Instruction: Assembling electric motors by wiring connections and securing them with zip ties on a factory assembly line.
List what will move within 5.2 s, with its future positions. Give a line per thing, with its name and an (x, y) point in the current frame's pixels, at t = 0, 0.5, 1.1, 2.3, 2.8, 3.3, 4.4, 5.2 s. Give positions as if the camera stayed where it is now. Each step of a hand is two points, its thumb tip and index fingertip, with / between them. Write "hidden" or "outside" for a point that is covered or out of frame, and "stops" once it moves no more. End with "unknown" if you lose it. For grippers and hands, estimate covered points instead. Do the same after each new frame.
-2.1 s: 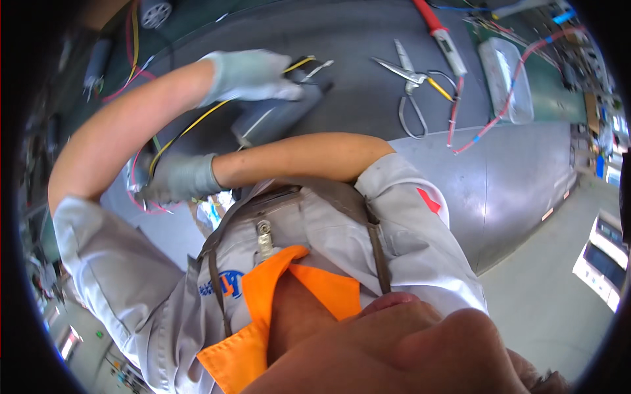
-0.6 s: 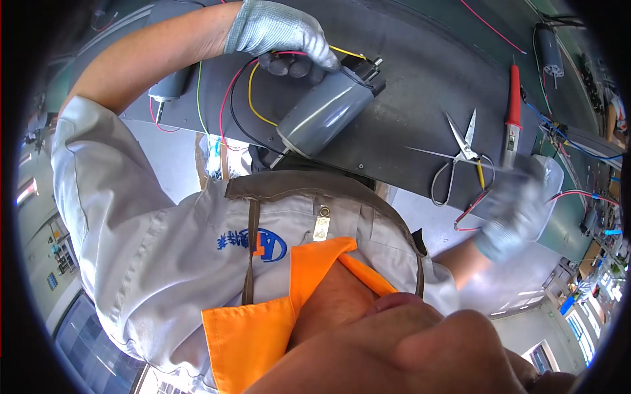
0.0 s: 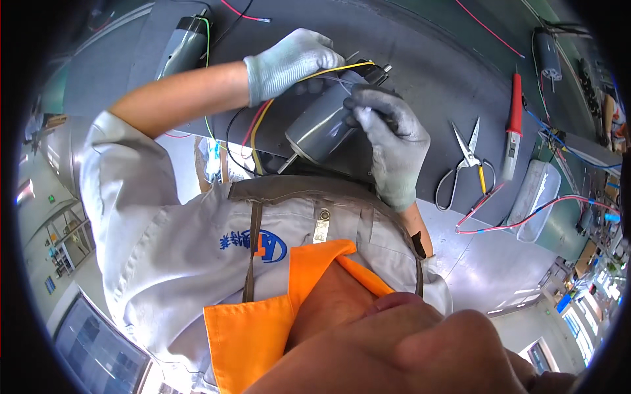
gray cylindrical motor with wires: (328, 120) (341, 131) (345, 143) (327, 156) (340, 144) (349, 142) outside hidden
scissors with yellow grip: (469, 163) (469, 163) (469, 163) (469, 163) (447, 158) (434, 165) (458, 153) (458, 153)
blue test cable with black plug: hidden hidden hidden hidden hidden hidden (553, 142) (536, 119)
white zip tie: (342, 83) (391, 79) (409, 98) (406, 115) (437, 124) (426, 84) hidden hidden
left hand: (343, 62)/(337, 75) (374, 81)/(376, 80) (394, 97)/(406, 85) (370, 142)/(387, 131) (418, 129)/(421, 112) (433, 70)/(436, 87) outside (339, 78)/(360, 82)
right hand: (362, 113)/(364, 91) (408, 85)/(413, 61) (422, 105)/(427, 97) (430, 62)/(417, 68) (433, 190)/(454, 172) (420, 192)/(435, 154) (363, 1)/outside (527, 117)/(523, 115)

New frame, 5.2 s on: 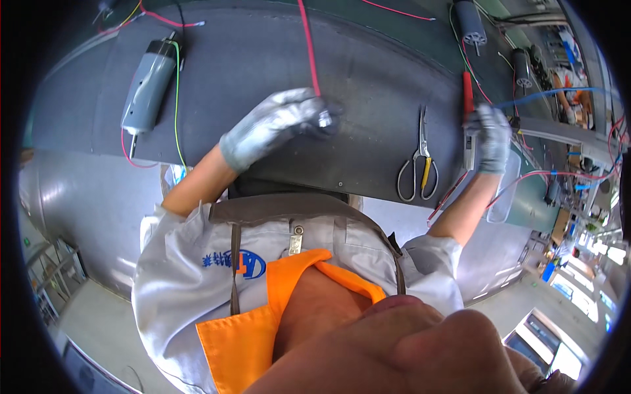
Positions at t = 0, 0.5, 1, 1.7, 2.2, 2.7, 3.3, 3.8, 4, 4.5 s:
gray cylindrical motor with wires: hidden hidden hidden hidden outside outside outside outside outside (286, 106)
red and gray test probe: (468, 118) (468, 118) (468, 118) (461, 113) outside (458, 84) (478, 116) stops
blue test cable with black plug: (490, 110) (377, 122) (367, 117) (347, 100) (345, 96) (334, 90) (388, 28) hidden hidden hidden
left hand: (310, 96)/(328, 99) (343, 72)/(353, 72) (345, 81)/(356, 79) (304, 71)/(318, 63) (307, 69)/(329, 63) (293, 62)/(317, 65) (127, 37)/(160, 0) (253, 58)/(256, 39) (268, 59)/(268, 39) (279, 71)/(268, 39)
right hand: (482, 110)/(478, 109) (381, 132)/(379, 92) (378, 122)/(369, 82) (463, 131)/(472, 119) (384, 5)/outside (467, 104)/(471, 93) (410, 72)/(409, 46) outside outside (299, 156)/(299, 166)

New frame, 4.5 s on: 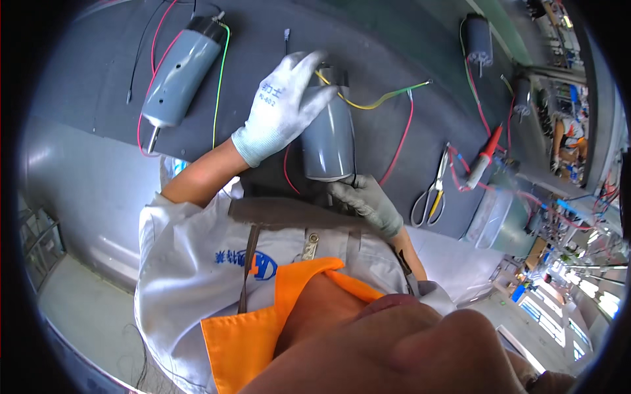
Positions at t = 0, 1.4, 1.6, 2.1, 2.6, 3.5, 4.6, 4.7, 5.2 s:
gray cylindrical motor with wires: (328, 130) (313, 133) (325, 144) (323, 156) (339, 169) (345, 179) (337, 175) (338, 176) (349, 188)
white zip tie: hidden hidden hidden hidden (525, 207) (341, 147) (383, 122) (381, 122) (392, 136)
left hand: (326, 90)/(322, 52) (326, 76)/(298, 75) (344, 90)/(323, 83) (335, 105)/(317, 97) (356, 121)/(324, 128) (351, 122)/(305, 133) (359, 123)/(358, 116) (362, 125)/(361, 118) (380, 138)/(389, 124)
right hand: (330, 180)/(324, 187) (482, 199)/(480, 189) (498, 202)/(500, 202) (487, 192)/(488, 188) (530, 217)/(532, 213) (357, 176)/(365, 166) (396, 133)/(403, 105) (397, 131)/(399, 103) (402, 142)/(404, 133)

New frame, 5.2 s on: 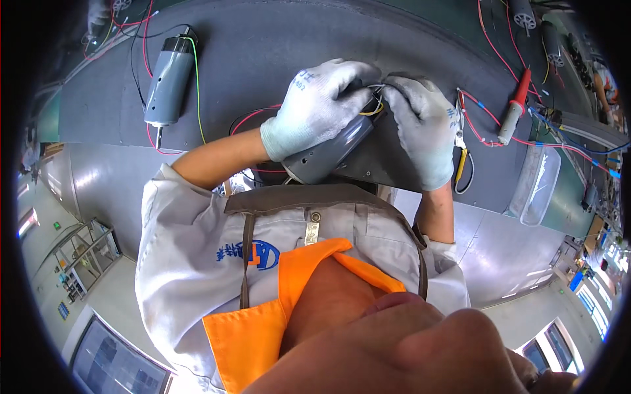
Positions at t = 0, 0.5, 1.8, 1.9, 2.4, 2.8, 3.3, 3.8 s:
gray cylindrical motor with wires: (331, 148) (341, 149) (333, 145) (333, 145) (333, 145) (333, 145) (341, 142) (334, 121)
scissors with yellow grip: (460, 145) (460, 145) (441, 174) (443, 169) (415, 149) (422, 138) (424, 139) (423, 166)
white zip tie: (377, 87) (389, 78) (414, 77) (402, 67) (393, 65) hidden hidden hidden
left hand: (363, 91)/(370, 75) (362, 100)/(363, 89) (409, 94)/(397, 98) (402, 64)/(403, 76) (389, 53)/(399, 64) (237, 177)/(274, 112) (320, 183)/(320, 112) (318, 149)/(311, 88)
right hand: (391, 91)/(392, 81) (411, 61)/(410, 63) (444, 204)/(453, 177) (442, 198)/(461, 169) (406, 173)/(418, 138) (421, 153)/(435, 129) (425, 177)/(440, 153) (430, 200)/(441, 168)

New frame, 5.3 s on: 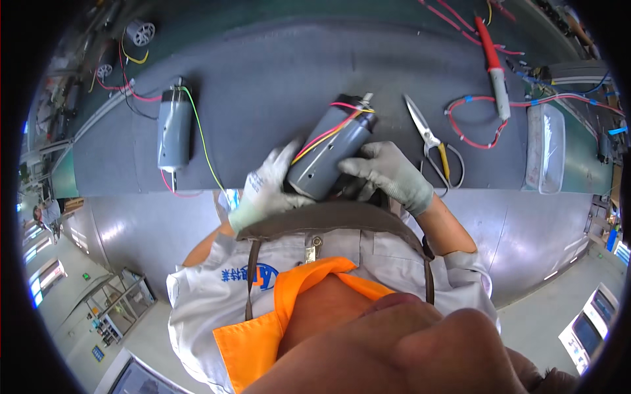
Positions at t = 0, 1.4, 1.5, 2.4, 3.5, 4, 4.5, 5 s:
gray cylindrical motor with wires: (331, 148) hidden hidden hidden hidden outside stops
red and gray test probe: (494, 69) (494, 69) (494, 69) (494, 69) (494, 61) outside (404, 17) (501, 96)
blue test cable with black plug: hidden (386, 114) (392, 109) (375, 90) (357, 84) (371, 86) (352, 88) (328, 104)
left hand: (304, 193)/(290, 133) (287, 73)/(306, 75) (292, 63)/(311, 61) (305, 65)/(323, 62) (291, 62)/(316, 56) (285, 68)/(314, 60) (285, 71)/(306, 66) (243, 64)/(261, 56)
right hand: (339, 159)/(350, 161) (357, 129)/(347, 112) (356, 120)/(344, 85) (351, 99)/(340, 52) (491, 81)/(499, 70) outside (423, 27)/(425, 7) (374, 113)/(355, 101)

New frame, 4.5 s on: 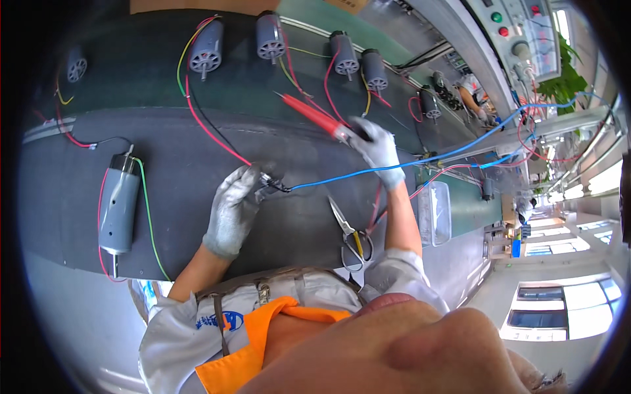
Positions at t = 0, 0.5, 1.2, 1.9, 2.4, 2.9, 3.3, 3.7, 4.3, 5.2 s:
gray cylindrical motor with wires: (269, 36) (269, 36) (259, 31) (258, 232) (252, 218) (247, 228) (264, 243) (263, 243) (271, 246) (276, 250)
red and gray test probe: (332, 126) (398, 185) stops
blue test cable with black plug: (279, 186) (261, 201) (336, 173) (399, 151) stops
white zip tie: hidden hidden hidden hidden hidden hidden hidden hidden (357, 213) (269, 192)
left hand: (247, 172)/(263, 170) (212, 156)/(228, 153) (234, 184)/(235, 158) (244, 205)/(243, 170) (238, 169)/(217, 193) (235, 183)/(220, 185) (255, 201)/(240, 199) (255, 199)/(240, 198) (268, 204)/(236, 212) (266, 198)/(256, 197)
right hand: (349, 139)/(353, 121) (338, 223)/(311, 209) (263, 47)/(281, 34) (289, 198)/(277, 185) (205, 326)/(195, 305) (433, 195)/(434, 191) (442, 198)/(446, 193) (469, 193)/(476, 186) (372, 180)/(367, 163) (299, 227)/(300, 211)

